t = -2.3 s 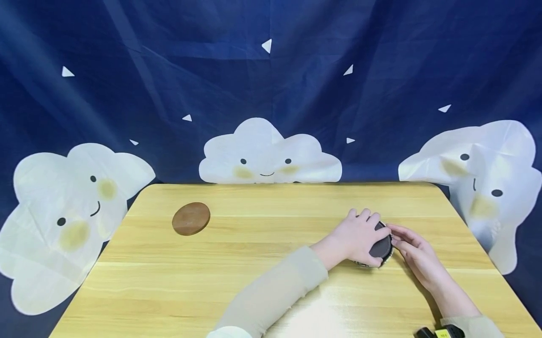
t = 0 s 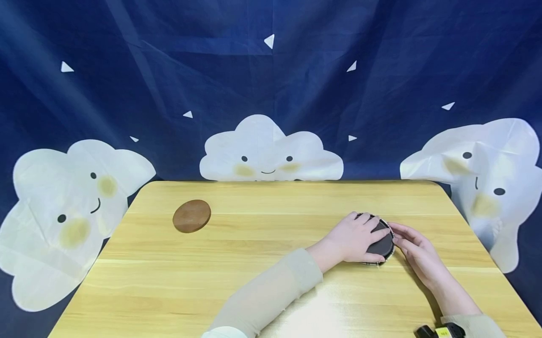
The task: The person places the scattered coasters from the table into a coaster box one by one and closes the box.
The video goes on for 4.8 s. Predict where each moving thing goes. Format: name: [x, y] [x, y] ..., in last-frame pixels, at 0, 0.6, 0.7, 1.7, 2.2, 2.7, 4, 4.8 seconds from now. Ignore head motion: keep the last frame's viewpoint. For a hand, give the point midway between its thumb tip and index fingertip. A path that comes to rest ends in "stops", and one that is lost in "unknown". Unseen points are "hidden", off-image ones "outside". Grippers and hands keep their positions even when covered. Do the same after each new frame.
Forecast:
left hand: [388, 247] [386, 240] [384, 239] [325, 220] [294, 221] [270, 220] [224, 215] [208, 209]

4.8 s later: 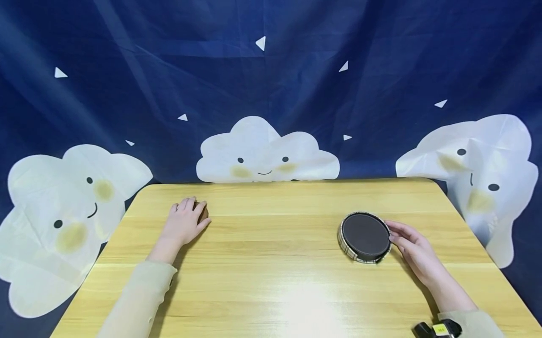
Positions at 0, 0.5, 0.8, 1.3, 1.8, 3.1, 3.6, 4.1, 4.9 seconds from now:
brown round coaster: [190, 218] [190, 218] [190, 217] [191, 218] [192, 219] [228, 217] [243, 216] [259, 216] [288, 219]
left hand: [205, 211] [205, 210] [205, 211] [205, 212] [206, 214] [241, 216] [257, 217] [274, 218] [302, 222]

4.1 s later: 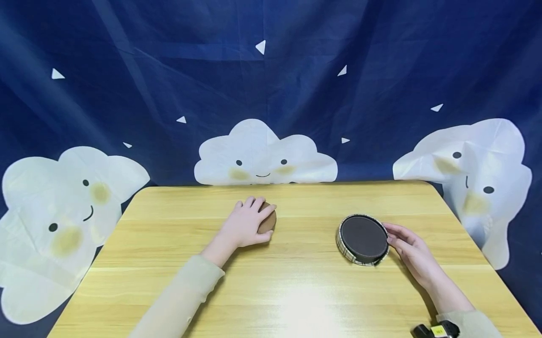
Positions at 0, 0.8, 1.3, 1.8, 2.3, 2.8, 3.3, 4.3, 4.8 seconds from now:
brown round coaster: [258, 219] [287, 222] [299, 224] [316, 227] [337, 229] [351, 232] [364, 236] [370, 237] [370, 237]
left hand: [273, 220] [300, 224] [313, 228] [331, 231] [352, 235] [367, 238] [380, 242] [388, 243] [388, 244]

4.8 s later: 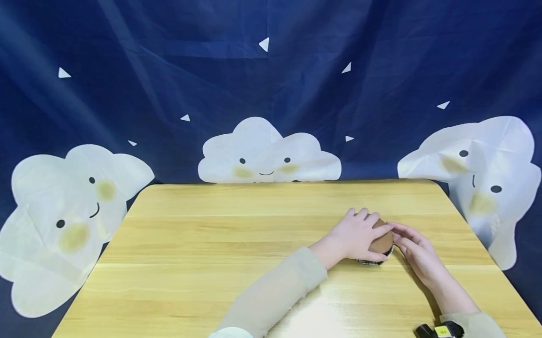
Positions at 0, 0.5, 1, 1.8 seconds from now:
left hand: [392, 243] [392, 243] [393, 243] [361, 221]

